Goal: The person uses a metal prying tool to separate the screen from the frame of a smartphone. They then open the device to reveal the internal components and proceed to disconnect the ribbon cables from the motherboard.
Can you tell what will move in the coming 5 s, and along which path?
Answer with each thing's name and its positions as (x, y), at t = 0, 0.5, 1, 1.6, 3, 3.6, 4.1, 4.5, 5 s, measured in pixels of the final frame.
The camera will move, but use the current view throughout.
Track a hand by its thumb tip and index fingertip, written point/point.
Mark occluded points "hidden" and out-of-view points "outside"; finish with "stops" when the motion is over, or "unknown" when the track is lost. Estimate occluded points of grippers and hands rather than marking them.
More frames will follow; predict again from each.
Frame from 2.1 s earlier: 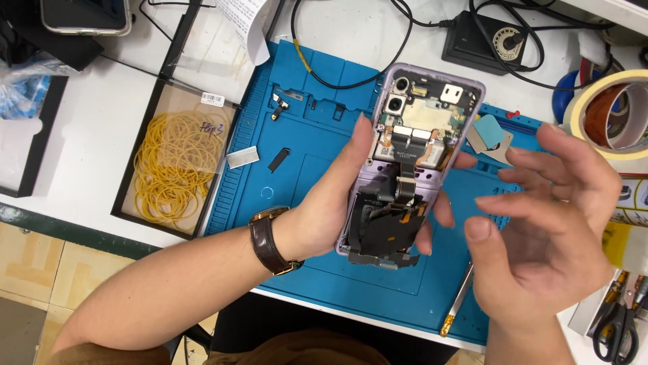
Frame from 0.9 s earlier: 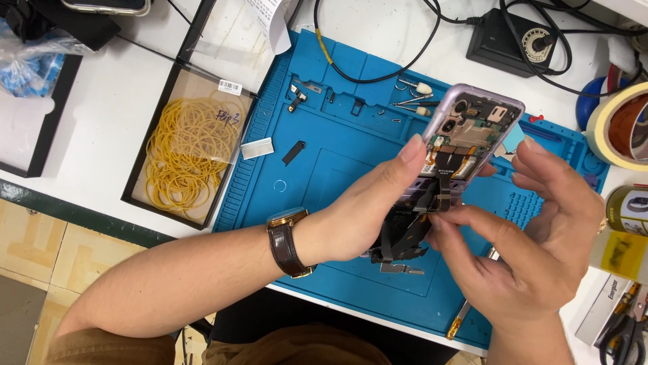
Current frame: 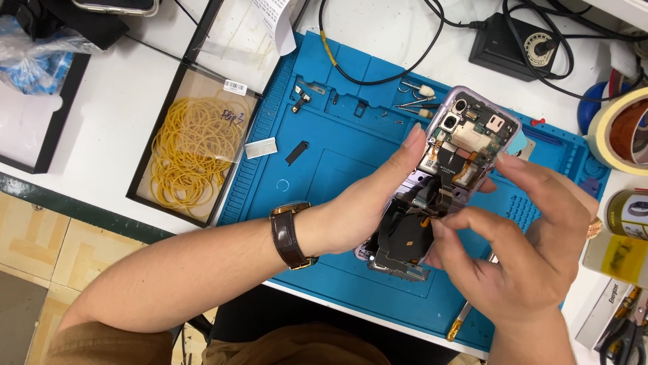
opened purple flip smartphone: (439, 182) (444, 188) (440, 182) (435, 191) (430, 184) (439, 184) (433, 183) (454, 190) (450, 200)
black wireless charging coil module: (407, 240) (410, 247) (409, 243) (441, 223) (409, 236) (412, 247) (408, 242) (416, 261) (413, 266)
left hand: (408, 145)/(418, 126) (417, 147)/(463, 167) (414, 144)/(459, 153) (426, 131)/(480, 191) (413, 142)/(483, 185) (406, 141)/(475, 194) (414, 147)/(486, 196) (408, 182)/(432, 142) (405, 166)/(438, 188)
right hand: (448, 212)/(458, 216) (442, 228)/(453, 218) (448, 219)/(457, 219) (456, 206)/(454, 207) (438, 217)/(452, 213) (446, 217)/(455, 219) (444, 218)/(447, 215) (460, 233)/(478, 244) (449, 243)/(470, 238)

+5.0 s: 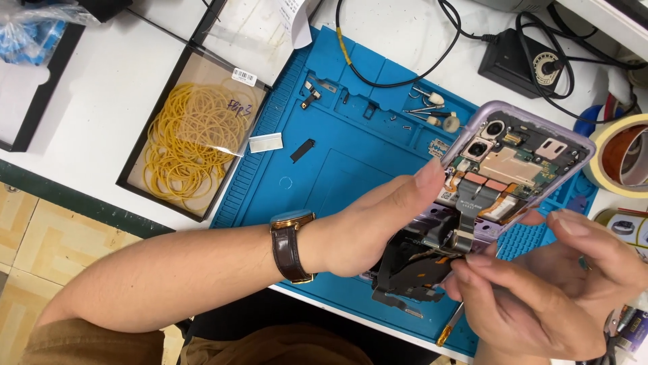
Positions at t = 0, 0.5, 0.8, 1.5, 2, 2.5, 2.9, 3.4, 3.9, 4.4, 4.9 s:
opened purple flip smartphone: (471, 211) (484, 214) (486, 212) (474, 201) (484, 202) (477, 201) (481, 204) (473, 199) (457, 190) (479, 196) (472, 190)
black wireless charging coil module: (421, 274) (421, 268) (417, 273) (429, 270) (423, 265) (427, 266) (427, 265) (433, 275) (427, 265) (425, 257) (422, 253)
left hand: (431, 174)/(455, 198) (441, 205)/(463, 241) (449, 224)/(460, 247) (444, 165)/(511, 201) (451, 176)/(462, 225) (443, 170)/(506, 214) (446, 179)/(503, 207) (431, 160)/(498, 200) (410, 196)/(421, 146) (450, 175)/(500, 206) (454, 174)/(508, 188)
right hand: (459, 252)/(481, 249) (462, 238)/(483, 258) (465, 232)/(474, 253) (468, 257)/(479, 249) (459, 258)/(505, 244) (457, 249)/(477, 245) (458, 247)/(478, 247) (493, 239)/(520, 226) (498, 259)/(546, 244) (459, 235)/(470, 246) (454, 226)/(460, 233)

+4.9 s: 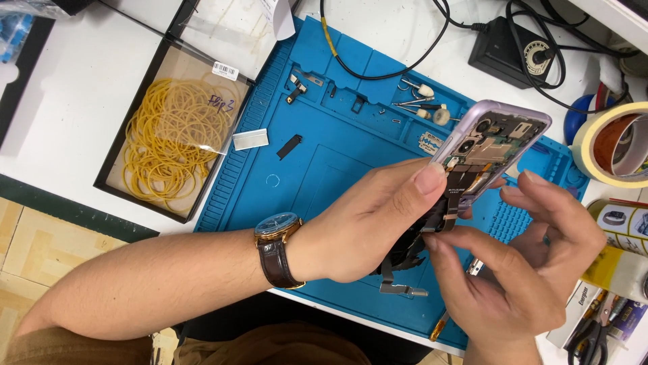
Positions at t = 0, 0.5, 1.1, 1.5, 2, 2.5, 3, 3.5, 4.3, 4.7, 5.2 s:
opened purple flip smartphone: (456, 187) (457, 185) (429, 163) (420, 156) (417, 150) (382, 122) (378, 117) (409, 138) (405, 151) stops
black wireless charging coil module: (407, 251) (409, 251) (416, 248) (428, 241) (418, 231) (419, 274) (372, 299) (374, 280) stops
left hand: (434, 171)/(493, 183) (435, 167)/(471, 202) (396, 117)/(469, 142) (384, 100)/(469, 114) (391, 149)/(384, 91) (326, 80)/(436, 83) (322, 81)/(434, 80) (359, 89)/(466, 116) (374, 111)/(448, 122) (381, 127)/(440, 110) (379, 128)/(433, 96)
right hand: (440, 222)/(446, 229) (436, 217)/(442, 226) (450, 241)/(464, 256) (485, 240)/(517, 242) (444, 224)/(467, 211) (462, 264)/(480, 258) (381, 289)/(364, 278) (463, 200)/(467, 199) (416, 233)/(426, 257) (399, 240)/(416, 257) (400, 239)/(412, 252)

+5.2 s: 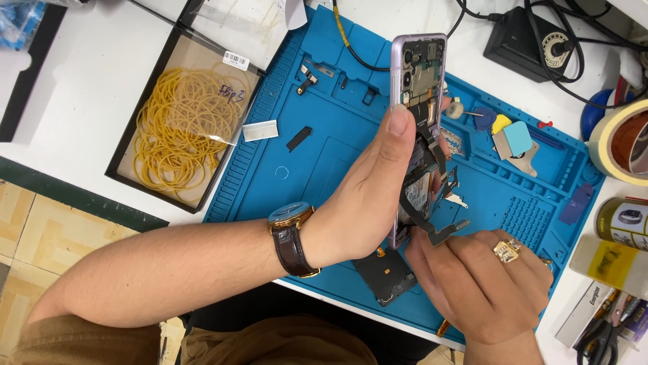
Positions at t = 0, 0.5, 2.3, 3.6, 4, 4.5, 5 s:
opened purple flip smartphone: (421, 142) (419, 146) (475, 195) (467, 193) (436, 166) (418, 157) (415, 155)
left hand: (399, 117)/(451, 86) (383, 95)/(468, 112) (447, 94)/(449, 72) (428, 147)/(435, 130) (436, 187)/(437, 133) (387, 137)/(408, 82) (388, 133)/(389, 73)
right hand: (412, 234)/(424, 247) (436, 225)/(456, 229) (459, 302)/(503, 229) (503, 299)/(475, 305) (425, 296)/(433, 257) (403, 275)/(414, 243) (399, 256)/(413, 236)

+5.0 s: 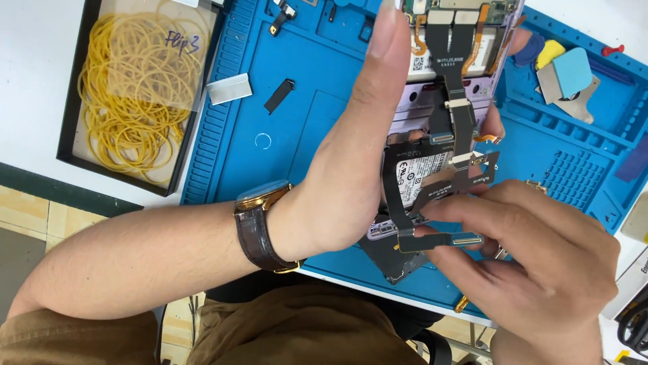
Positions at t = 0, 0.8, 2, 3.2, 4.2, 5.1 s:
opened purple flip smartphone: (449, 103) (443, 93) (464, 111) (456, 97) (435, 73) (465, 96)
left hand: (408, 72)/outside (394, 83)/outside (384, 60)/(503, 74) (428, 99)/outside (370, 2)/outside (412, 14)/(537, 57)
right hand: (422, 238)/(441, 212) (473, 227)/(477, 191) (498, 237)/(485, 218) (445, 232)/(471, 204) (449, 221)/(461, 206) (618, 281)/(590, 250)

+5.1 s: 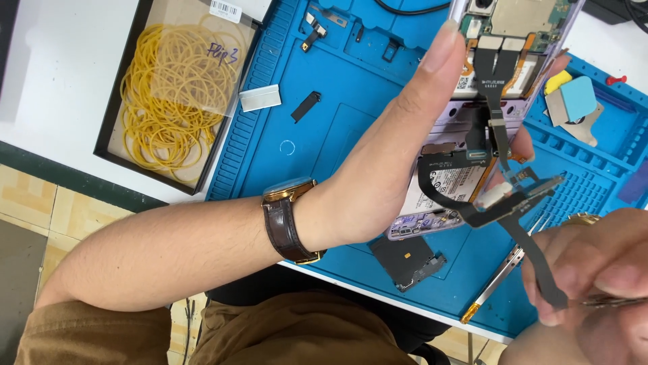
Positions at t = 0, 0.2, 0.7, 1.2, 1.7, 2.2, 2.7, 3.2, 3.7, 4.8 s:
opened purple flip smartphone: (481, 117) (496, 128) (560, 156) (524, 121) (509, 115) (587, 202) (589, 201) (594, 201) (607, 206) (643, 275)
left hand: (441, 45)/(545, 85) (459, 93)/(510, 39) (508, 146)/(572, 178) (454, 108)/(553, 154) (448, 48)/(585, 78) (560, 193)/(566, 233) (567, 197)/(571, 236) (567, 200)/(566, 239) (565, 241)/(604, 211) (559, 308)/outside
right hand: (617, 293)/(591, 263) outside/(634, 273) outside (629, 257)/(614, 214) (532, 246)/(529, 208) (564, 211)/(595, 206) (574, 201)/(602, 191) (576, 215)/(604, 207) (548, 212)/(588, 204) (555, 254)/(569, 256)

